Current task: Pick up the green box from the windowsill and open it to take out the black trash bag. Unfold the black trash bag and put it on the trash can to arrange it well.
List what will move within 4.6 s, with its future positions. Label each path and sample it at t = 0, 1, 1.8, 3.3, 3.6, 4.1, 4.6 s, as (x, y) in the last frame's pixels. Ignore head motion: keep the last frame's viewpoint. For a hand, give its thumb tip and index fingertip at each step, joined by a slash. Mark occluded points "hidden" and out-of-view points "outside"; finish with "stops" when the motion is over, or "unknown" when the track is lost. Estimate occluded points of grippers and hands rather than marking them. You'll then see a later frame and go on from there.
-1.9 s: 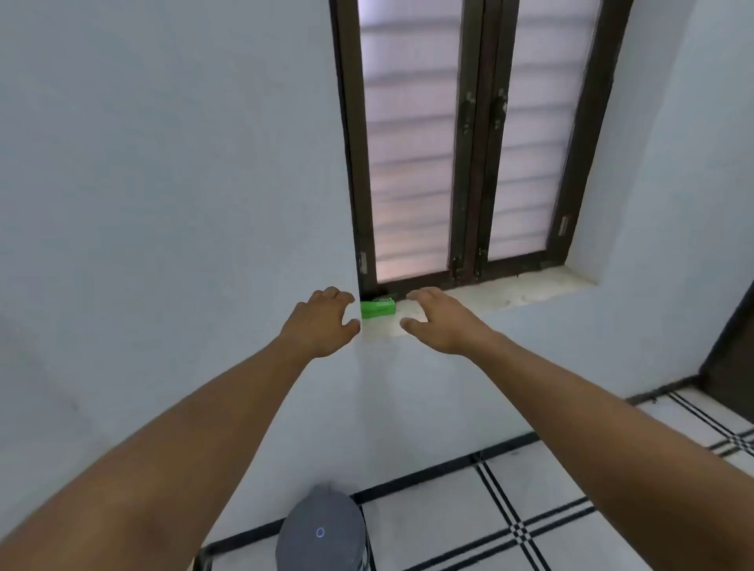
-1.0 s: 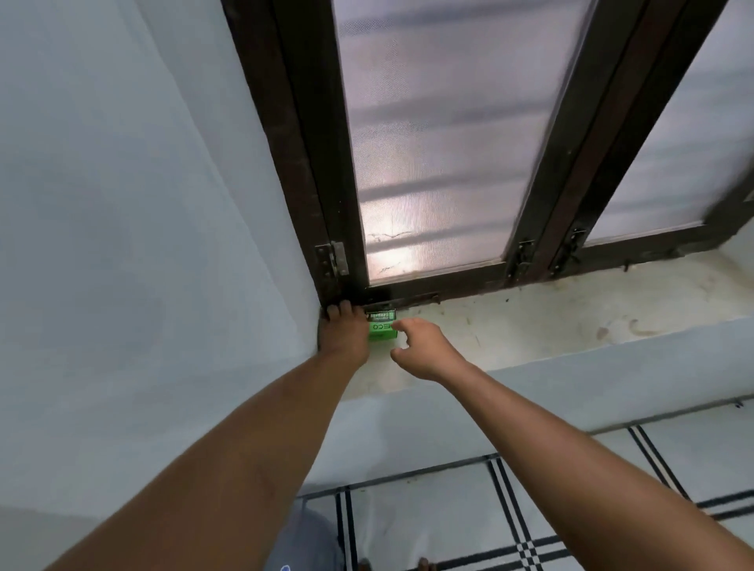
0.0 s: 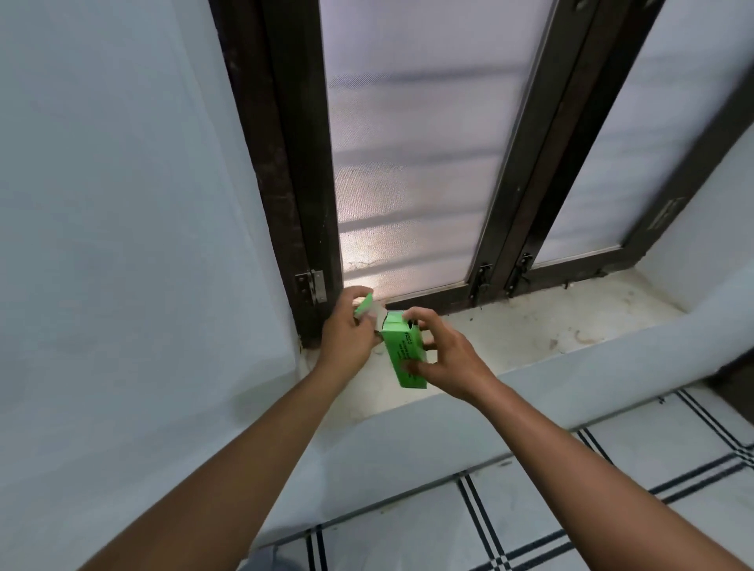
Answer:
green cardboard box: (404, 350) (409, 360) (395, 341) (337, 395) stops
roll of black trash bags: hidden (417, 319) hidden (405, 356) (403, 380) (399, 355) (396, 351)
left hand: (372, 314)/(374, 292) (392, 316)/(409, 311) (408, 364)/(416, 310) (401, 346)/(410, 349) (402, 366)/(406, 368) (399, 345)/(409, 344) (405, 335)/(408, 340)
right hand: (408, 365)/(403, 318) (402, 375)/(414, 308) (426, 319)/(398, 333) (407, 345)/(408, 356) (418, 382)/(413, 374) (422, 367)/(415, 350) (414, 350)/(419, 341)

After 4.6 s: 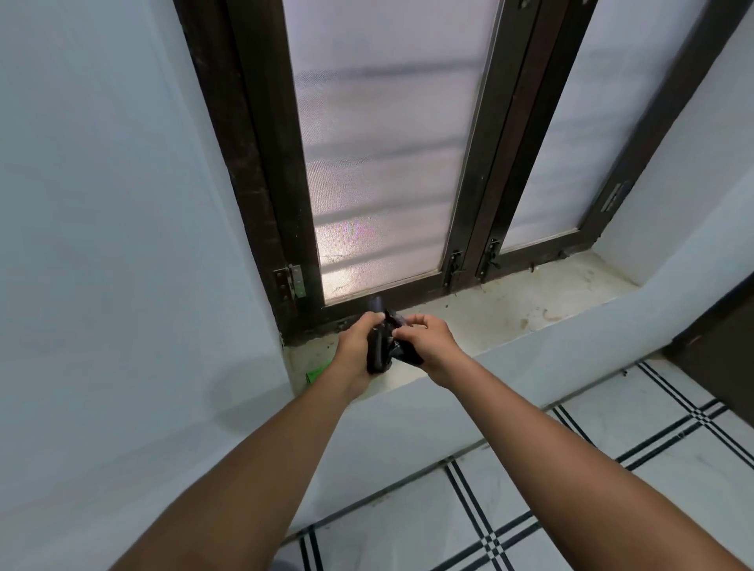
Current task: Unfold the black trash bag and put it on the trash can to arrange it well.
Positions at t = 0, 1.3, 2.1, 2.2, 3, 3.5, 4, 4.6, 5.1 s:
roll of black trash bags: (377, 338) (364, 333) (360, 334) (364, 334) (374, 335) (374, 338) (379, 314) (360, 315) (369, 324)
black trash bag: (405, 344) (415, 332) (420, 334) (423, 340) (423, 348) (427, 338) (437, 359) (430, 346) (417, 327)
left hand: (385, 322)/(389, 327) (390, 334)/(384, 326) (388, 334)/(389, 326) (391, 331)/(392, 325) (406, 328)/(397, 326) (403, 328)/(400, 327) (396, 302)/(393, 307) (362, 300)/(368, 310) (370, 313)/(364, 311)
right hand: (395, 336)/(398, 327) (430, 317)/(428, 320) (436, 315)/(445, 328) (418, 314)/(445, 324) (405, 329)/(414, 323) (409, 328)/(415, 319) (407, 350)/(418, 353) (433, 326)/(428, 327) (424, 327)/(425, 314)

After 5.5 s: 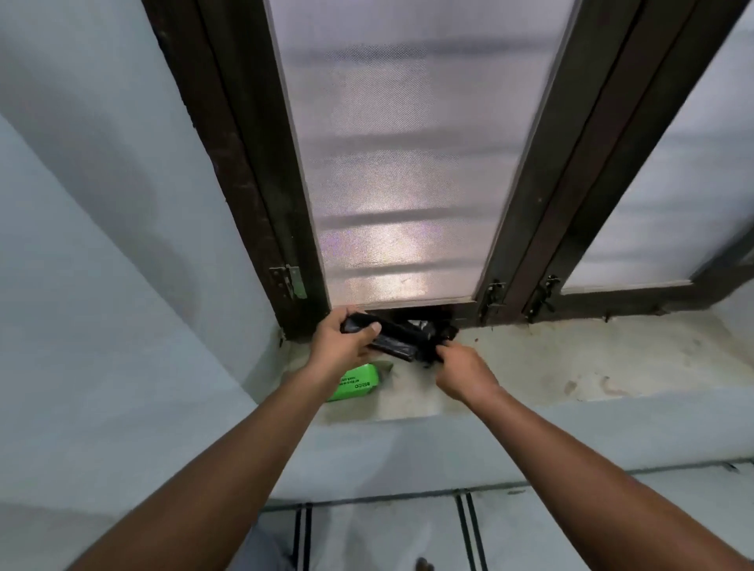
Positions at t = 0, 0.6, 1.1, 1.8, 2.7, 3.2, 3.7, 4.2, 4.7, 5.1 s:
green cardboard box: (351, 381) (351, 381) (331, 381) (346, 357) (354, 353) (354, 356) (361, 354) (347, 350) (333, 356) (310, 367)
roll of black trash bags: (383, 336) (423, 337) (399, 331) (359, 318) (351, 342) hidden hidden hidden hidden hidden
black trash bag: (434, 337) (471, 337) (414, 361) (414, 361) (414, 361) (414, 361) (414, 361) (414, 361) (414, 361) (414, 378)
left hand: (378, 330)/(369, 323) (401, 332)/(410, 326) (381, 383)/(370, 355) (322, 325)/(319, 319) (337, 344)/(340, 322) (346, 337)/(348, 324) (355, 352)/(348, 327) (320, 321)/(308, 327) (300, 373)/(303, 346) (375, 372)/(370, 342)
right hand: (448, 372)/(435, 362) (449, 347)/(442, 311) (409, 341)/(401, 319) (368, 319)/(362, 309) (367, 322)/(361, 302) (350, 324)/(350, 324) (356, 337)/(352, 322) (352, 367)/(363, 342) (365, 359)/(347, 346) (434, 364)/(416, 346)

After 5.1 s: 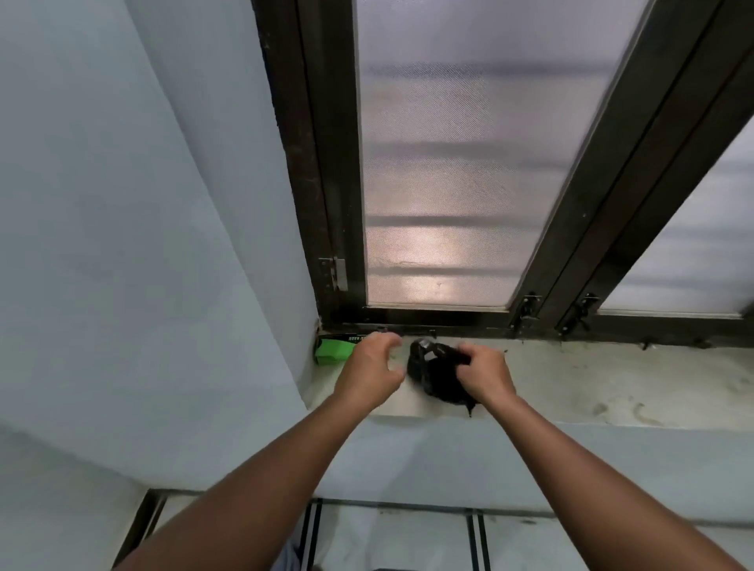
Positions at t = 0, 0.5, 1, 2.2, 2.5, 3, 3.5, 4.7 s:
black trash bag: (443, 372) (472, 396) (436, 416) outside hidden hidden hidden outside
left hand: (404, 367)/(402, 339) (420, 339)/(420, 336) (407, 317)/(417, 334) outside/(327, 515) outside outside outside outside
right hand: (461, 368)/(445, 348) (473, 341)/(477, 340) (435, 410)/(441, 377) (403, 548)/(384, 529) outside outside outside outside

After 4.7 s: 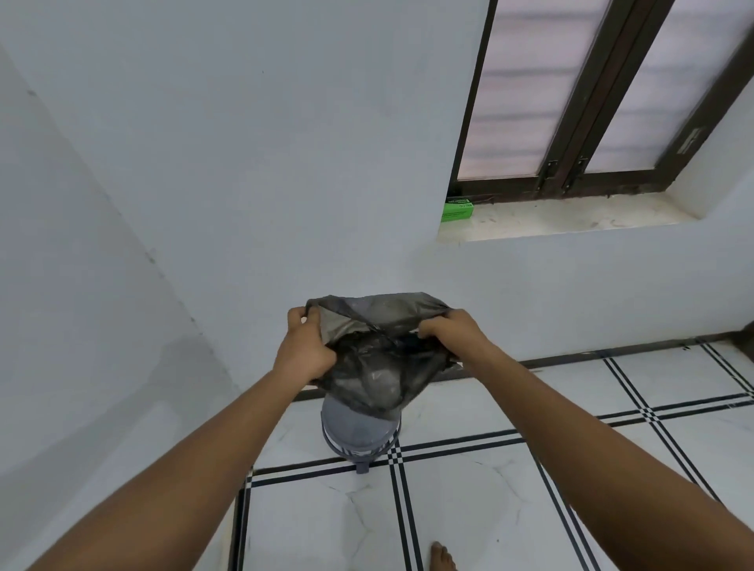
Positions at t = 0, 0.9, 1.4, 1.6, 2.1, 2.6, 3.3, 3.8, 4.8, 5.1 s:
black trash bag: (377, 351) (374, 355) (371, 306) (388, 428) (381, 396) (368, 383) (335, 375) (327, 358) (333, 353) (341, 371)
left hand: (329, 355)/(317, 310) (339, 348)/(300, 307) (321, 355)/(299, 291) (313, 434)/(310, 400) (314, 423)/(316, 374) (300, 409)/(307, 344) (266, 387)/(252, 323) (265, 355)/(272, 325) (271, 382)/(313, 345) (287, 398)/(309, 368)
right hand: (422, 334)/(423, 332) (431, 359)/(433, 338) (429, 315)/(430, 284) (464, 427)/(456, 417) (452, 424)/(448, 409) (435, 408)/(428, 387) (389, 373)/(397, 359) (386, 338)/(370, 328) (380, 338)/(381, 339) (372, 360)/(382, 361)

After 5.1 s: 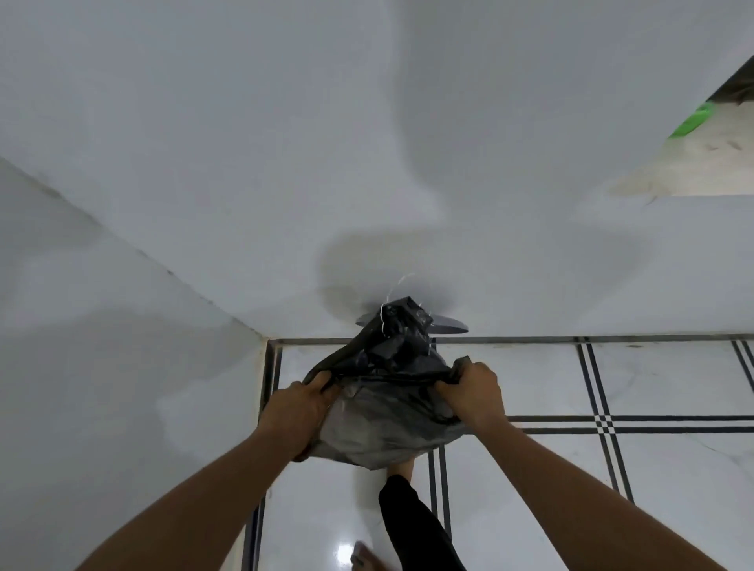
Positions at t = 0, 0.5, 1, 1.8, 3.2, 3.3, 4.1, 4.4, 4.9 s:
black trash bag: (386, 394) (400, 397) (402, 400) (406, 382) (402, 383) (404, 385) (401, 395) (401, 388) (404, 388)
left hand: (301, 430)/(338, 378) (359, 419)/(370, 403) (379, 388)/(382, 375) (364, 373)/(380, 361) (353, 414)/(352, 387) (355, 420)/(357, 406) (361, 427)/(354, 409) (362, 378)/(361, 379) (375, 347)/(367, 351)
right hand: (436, 385)/(452, 384) (434, 398)/(432, 404) (419, 396)/(417, 393) (448, 379)/(444, 353) (451, 410)/(451, 401) (451, 413)/(454, 410) (442, 424)/(443, 408) (455, 390)/(456, 397) (437, 353)/(436, 350)

